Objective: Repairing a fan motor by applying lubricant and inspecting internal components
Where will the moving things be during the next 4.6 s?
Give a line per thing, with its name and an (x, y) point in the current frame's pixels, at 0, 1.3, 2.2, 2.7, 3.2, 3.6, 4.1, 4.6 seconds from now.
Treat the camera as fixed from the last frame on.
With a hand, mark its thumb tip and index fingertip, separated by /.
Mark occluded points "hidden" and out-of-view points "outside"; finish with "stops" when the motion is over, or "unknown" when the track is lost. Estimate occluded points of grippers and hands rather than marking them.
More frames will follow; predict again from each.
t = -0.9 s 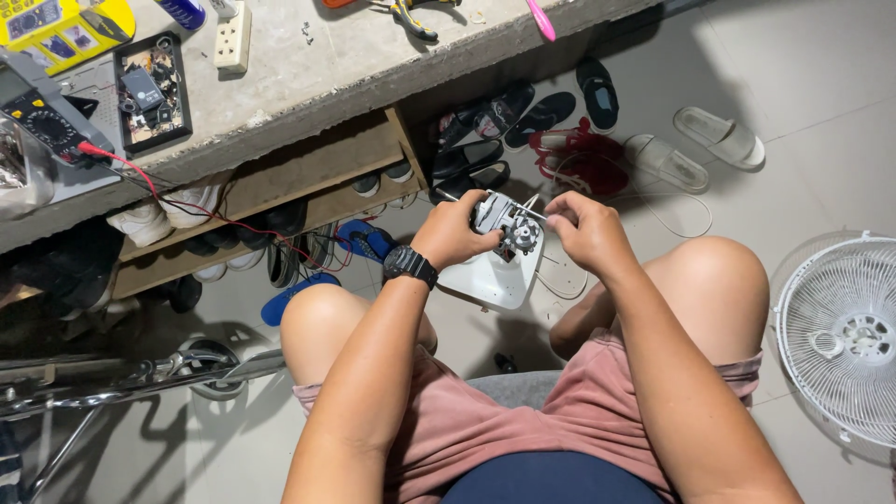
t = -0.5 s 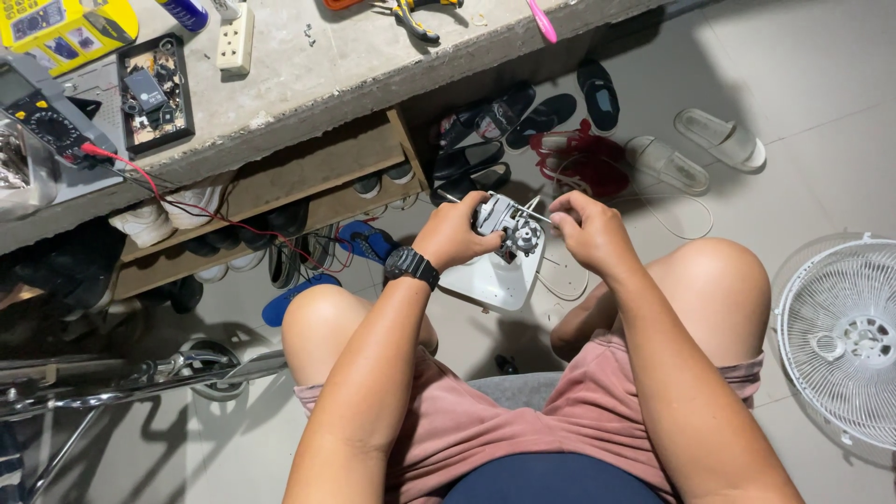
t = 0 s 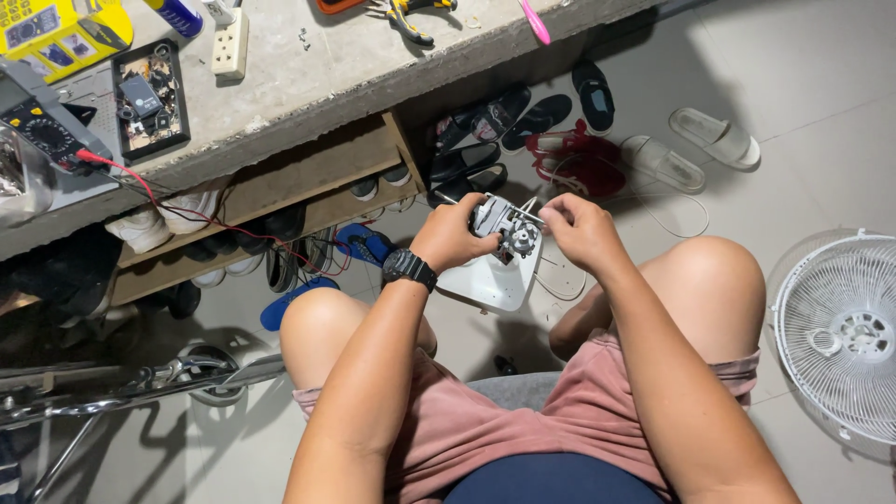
screwdriver with black handle: (540, 218) (540, 217) (539, 225) (538, 230) (533, 229) (533, 229) (540, 229) (534, 236)
right hand: (547, 218)/(544, 214) (546, 223)/(546, 215) (549, 233)/(541, 225) (545, 237)/(540, 228) (544, 235)/(536, 228) (539, 239)/(529, 227) (551, 238)/(541, 232) (541, 240)/(536, 252)

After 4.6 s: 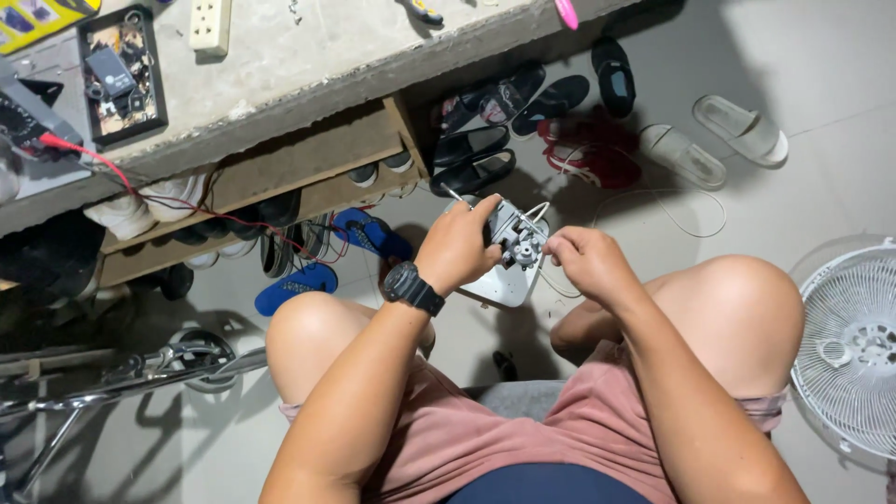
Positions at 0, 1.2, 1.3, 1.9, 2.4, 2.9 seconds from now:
screwdriver with black handle: (546, 241) (553, 238) (554, 239) (556, 240) (550, 235) (569, 209)
left hand: (495, 249)/(494, 197) (503, 259)/(490, 208) (503, 259)/(490, 208) (502, 258)/(491, 208) (501, 259)/(489, 209) (512, 265)/(491, 212)
right hand: (554, 246)/(547, 258) (557, 253)/(554, 234) (557, 252)/(555, 235) (553, 250)/(554, 235) (555, 242)/(550, 242) (574, 219)/(569, 215)

